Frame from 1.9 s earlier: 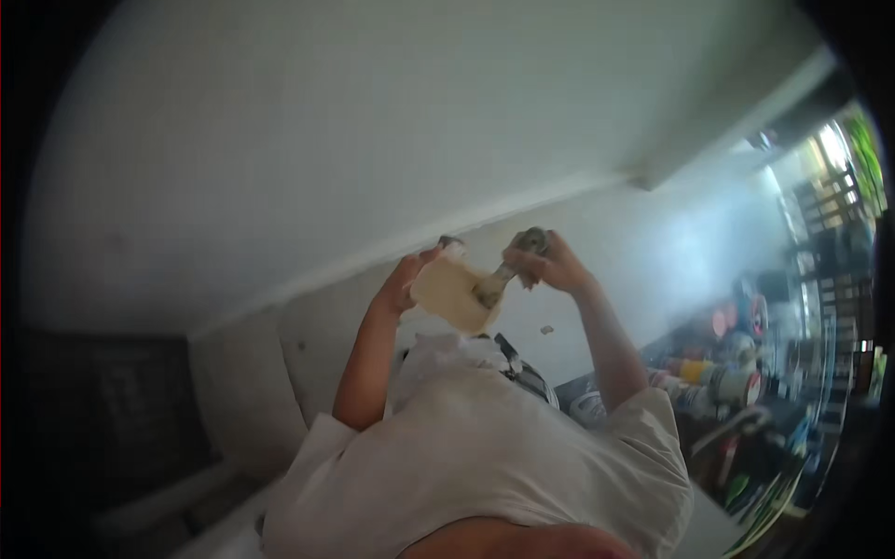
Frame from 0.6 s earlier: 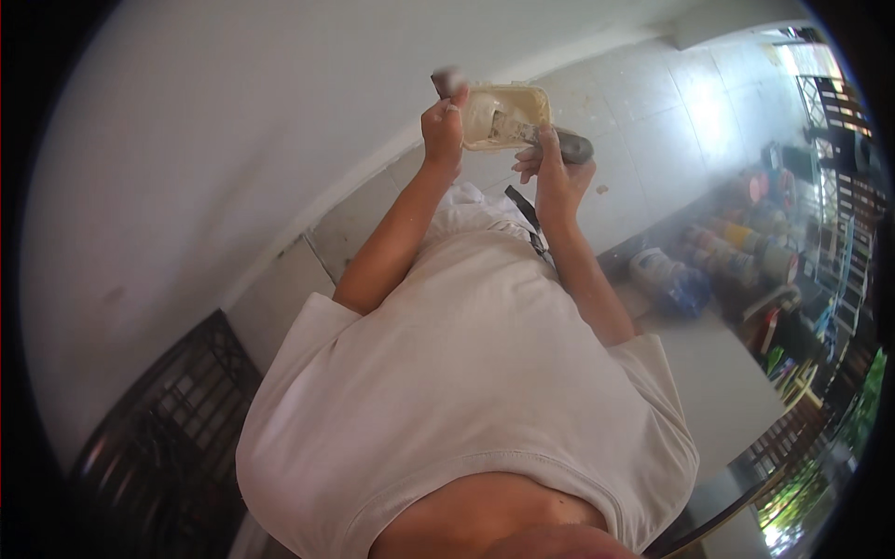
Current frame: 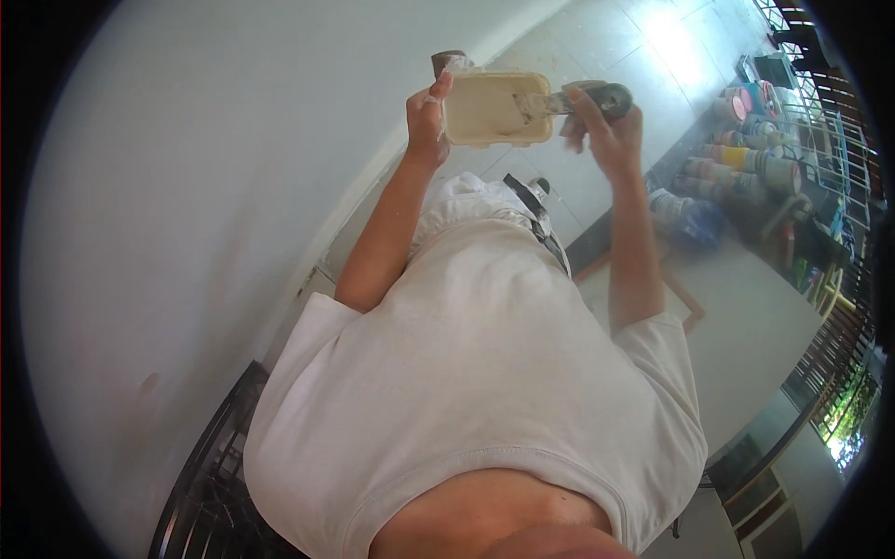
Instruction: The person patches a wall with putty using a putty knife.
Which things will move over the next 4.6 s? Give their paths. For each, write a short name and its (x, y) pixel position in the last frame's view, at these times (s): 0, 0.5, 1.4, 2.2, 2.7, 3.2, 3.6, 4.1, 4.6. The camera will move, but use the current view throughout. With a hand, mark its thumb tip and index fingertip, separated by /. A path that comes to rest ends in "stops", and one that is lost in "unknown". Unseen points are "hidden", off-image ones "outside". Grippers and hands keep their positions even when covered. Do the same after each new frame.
rectangular plastic putty container: (498, 108) (466, 100) (496, 119) (474, 147) (478, 140) (474, 124) (466, 104) (473, 86) (519, 84)
putty knife with gray handle: (575, 102) (511, 111) (535, 141) (519, 161) (515, 147) (490, 120) (468, 100) (489, 78) (542, 82)
scraper with brown handle: (449, 64) (418, 71) (446, 78) (415, 112) (427, 98) (425, 83) (422, 67) (424, 47) (471, 42)
left hand: (440, 74)/(463, 82) (425, 69)/(439, 87) (449, 88)/(461, 115) (421, 120)/(438, 139) (431, 104)/(452, 119) (427, 88)/(449, 104) (421, 72)/(445, 86) (423, 51)/(449, 62) (469, 47)/(492, 64)
right hand: (578, 90)/(571, 93) (513, 99)/(509, 106) (525, 134)/(527, 134) (509, 147)/(509, 152) (503, 123)/(504, 126) (468, 104)/(475, 108) (460, 88)/(463, 90) (467, 60)/(470, 64) (526, 72)/(531, 75)

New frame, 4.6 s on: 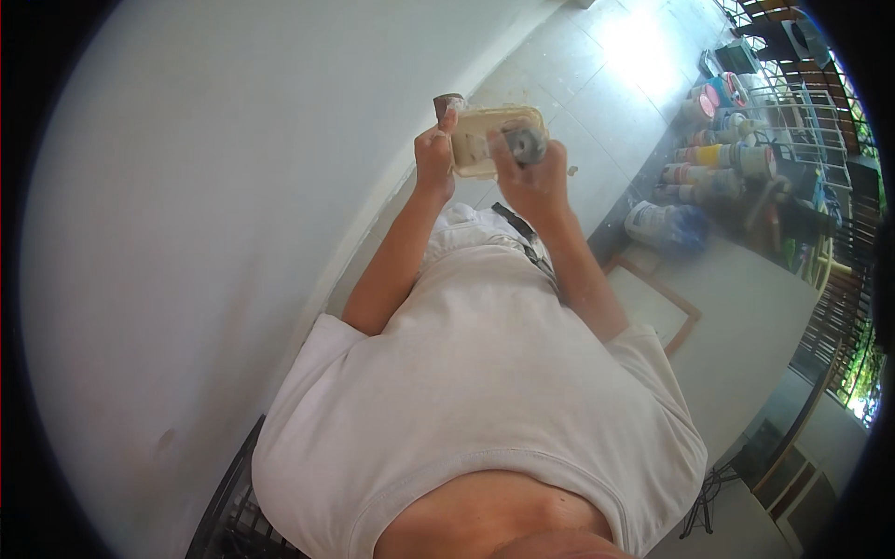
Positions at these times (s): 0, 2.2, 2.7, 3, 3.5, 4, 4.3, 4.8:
rectangular plastic putty container: (492, 140) (497, 180) (502, 174) (508, 184) (531, 207) (607, 237) (637, 254) (676, 266)
putty knife with gray handle: (509, 144) (553, 187) (565, 183) (581, 192) (601, 224) (689, 233) (717, 256) (750, 280)
scraper with brown handle: (447, 106) (451, 142) (456, 135) (464, 147) (498, 166) (598, 187) (632, 209) (672, 228)
left hand: (447, 112)/(468, 124) (452, 153)/(471, 160) (454, 144)/(472, 155) (468, 153)/(483, 161) (497, 169)/(495, 197) (595, 197)/(587, 203) (633, 220)/(616, 220) (676, 239)/(661, 243)
right hand: (495, 137)/(500, 139) (544, 176)/(543, 177) (557, 174)/(557, 177) (565, 181)/(565, 184) (591, 235)/(582, 214) (686, 247)/(673, 234) (715, 264)/(705, 259) (746, 284)/(743, 284)

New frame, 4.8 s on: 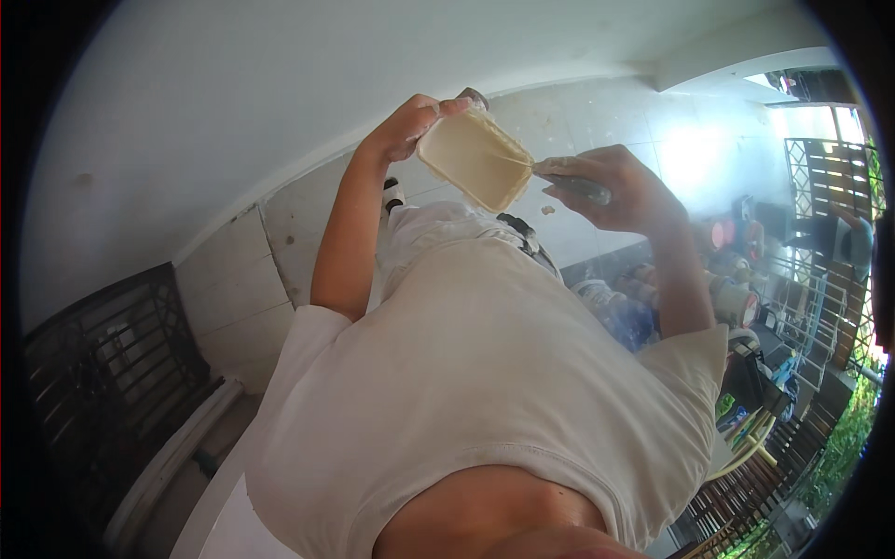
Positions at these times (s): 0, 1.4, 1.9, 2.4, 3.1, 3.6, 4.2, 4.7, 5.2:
rectangular plastic putty container: (474, 159) (516, 162) (501, 146) (492, 126) (569, 98) (608, 98) (553, 81) stops
putty knife with gray handle: (566, 180) (595, 170) (583, 156) (557, 138) (598, 151) (645, 129) (588, 83) (558, 90) (554, 84)
scraper with brown handle: (473, 98) (486, 121) (458, 108) (445, 94) (518, 72) (584, 47) (549, 33) (552, 44) (562, 38)
left hand: (462, 98)/(465, 126) (488, 123)/(496, 136) (462, 117)/(472, 126) (452, 102)/(462, 109) (532, 80)/(537, 90) (581, 45)/(590, 66) (542, 35)/(546, 62) stops
right hand: (561, 193)/(540, 169) (591, 165)/(585, 168) (582, 150)/(576, 155) (555, 131)/(548, 133) (600, 137)/(591, 141) (646, 120)/(645, 122) (569, 72)/(573, 75) (536, 66)/(561, 78) (539, 62)/(556, 73)

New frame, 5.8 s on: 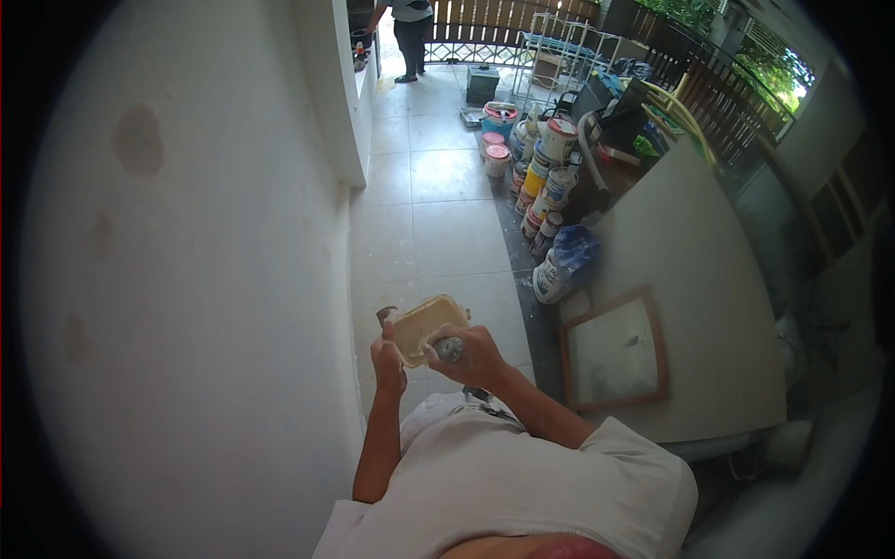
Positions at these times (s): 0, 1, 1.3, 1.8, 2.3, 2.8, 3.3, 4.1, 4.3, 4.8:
rectangular plastic putty container: (427, 328) (428, 328) (434, 329) (434, 321) (423, 310) (413, 296) (401, 283) (413, 265) (425, 252) (469, 229)
putty knife with gray handle: (445, 348) (425, 352) (426, 349) (427, 333) (423, 320) (407, 305) (392, 293) (420, 270) (438, 248) (497, 210)
scraper with brown handle: (386, 314) (384, 320) (391, 317) (392, 311) (383, 297) (373, 282) (364, 268) (378, 260) (389, 247) (434, 224)
left hand: (381, 324)/(404, 323) (382, 326)/(404, 329) (388, 327)/(408, 331) (387, 318)/(409, 320) (379, 304)/(400, 307) (372, 289)/(391, 296) (360, 274)/(379, 284) (375, 259)/(395, 264) (387, 248)/(405, 253) (430, 226)/(445, 228)
right hand: (430, 354)/(435, 344) (412, 349)/(421, 345) (410, 345)/(419, 343) (411, 335)/(419, 332) (407, 320)/(413, 316) (393, 305)/(399, 300) (375, 293)/(385, 288) (405, 274)/(415, 263) (424, 253)/(435, 243) (484, 213)/(492, 207)

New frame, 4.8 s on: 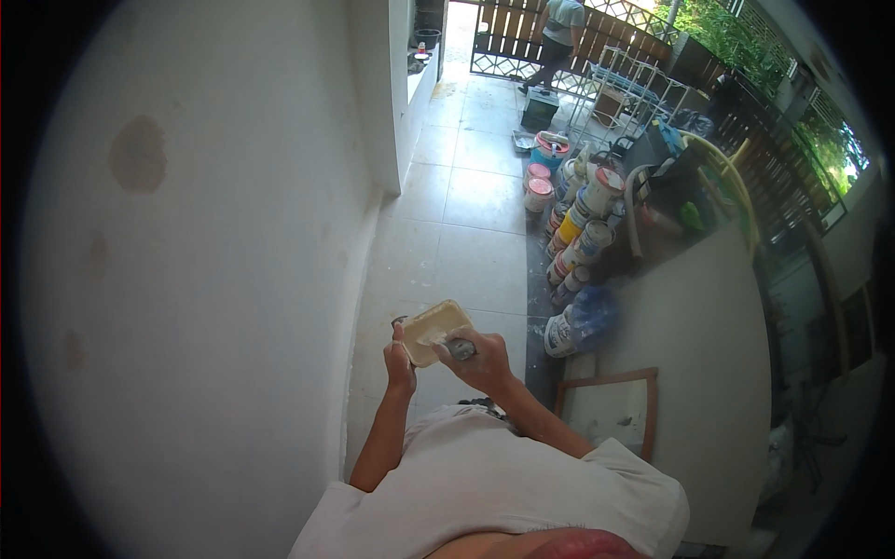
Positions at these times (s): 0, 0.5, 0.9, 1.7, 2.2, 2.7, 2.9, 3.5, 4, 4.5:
rectangular plastic putty container: (436, 333) (488, 334) (512, 342) (448, 544) outside outside outside outside outside outside
putty knife with gray handle: (454, 347) (526, 349) (550, 370) outside outside outside outside outside outside outside
scraper with brown handle: (399, 321) (448, 329) (474, 337) (413, 550) outside outside outside outside outside outside
left hand: (392, 326)/(412, 325) (449, 333)/(464, 329) (473, 346)/(487, 341) (414, 558)/(423, 539) outside outside outside outside outside outside
right hand: (437, 349)/(450, 340) (509, 353)/(522, 347) (538, 373)/(549, 368) outside outside outside outside outside outside outside

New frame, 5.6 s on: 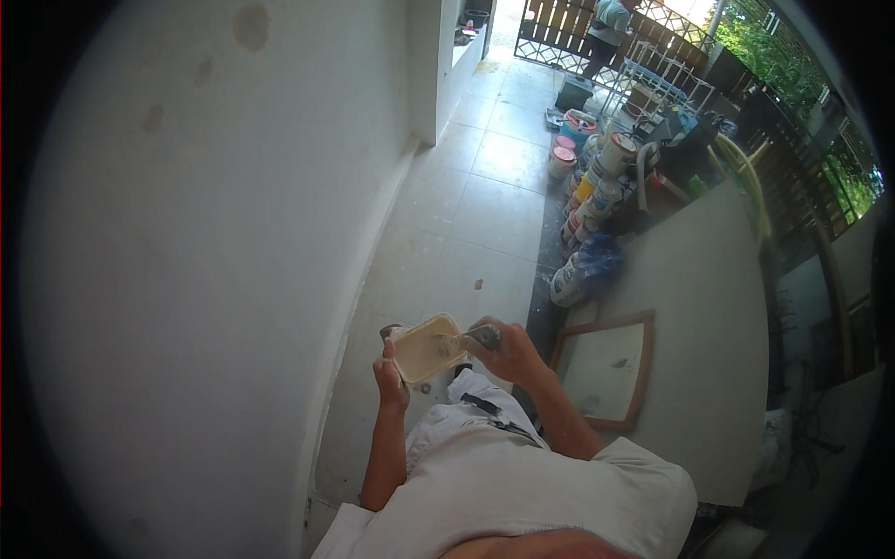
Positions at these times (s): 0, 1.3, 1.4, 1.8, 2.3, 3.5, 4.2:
rectangular plastic putty container: (428, 348) (449, 171) (453, 167) (464, 156) (468, 155) (303, 215) (221, 273)
putty knife with gray handle: (471, 340) (493, 147) (499, 140) (504, 133) (509, 130) (309, 183) (207, 259)
scraper with brown handle: (390, 331) (418, 162) (424, 159) (432, 146) (439, 145) (273, 220) (201, 271)
left hand: (384, 341)/(402, 336) (413, 164)/(425, 164) (419, 161)/(430, 161) (430, 150)/(440, 152) (436, 147)/(446, 150) (271, 220)/(286, 219) (196, 274)/(211, 271)
right hand: (465, 342)/(472, 336) (487, 152)/(489, 144) (493, 145)/(494, 139) (498, 135)/(502, 130) (499, 129)/(506, 128) (301, 187)/(309, 183) (201, 265)/(207, 257)

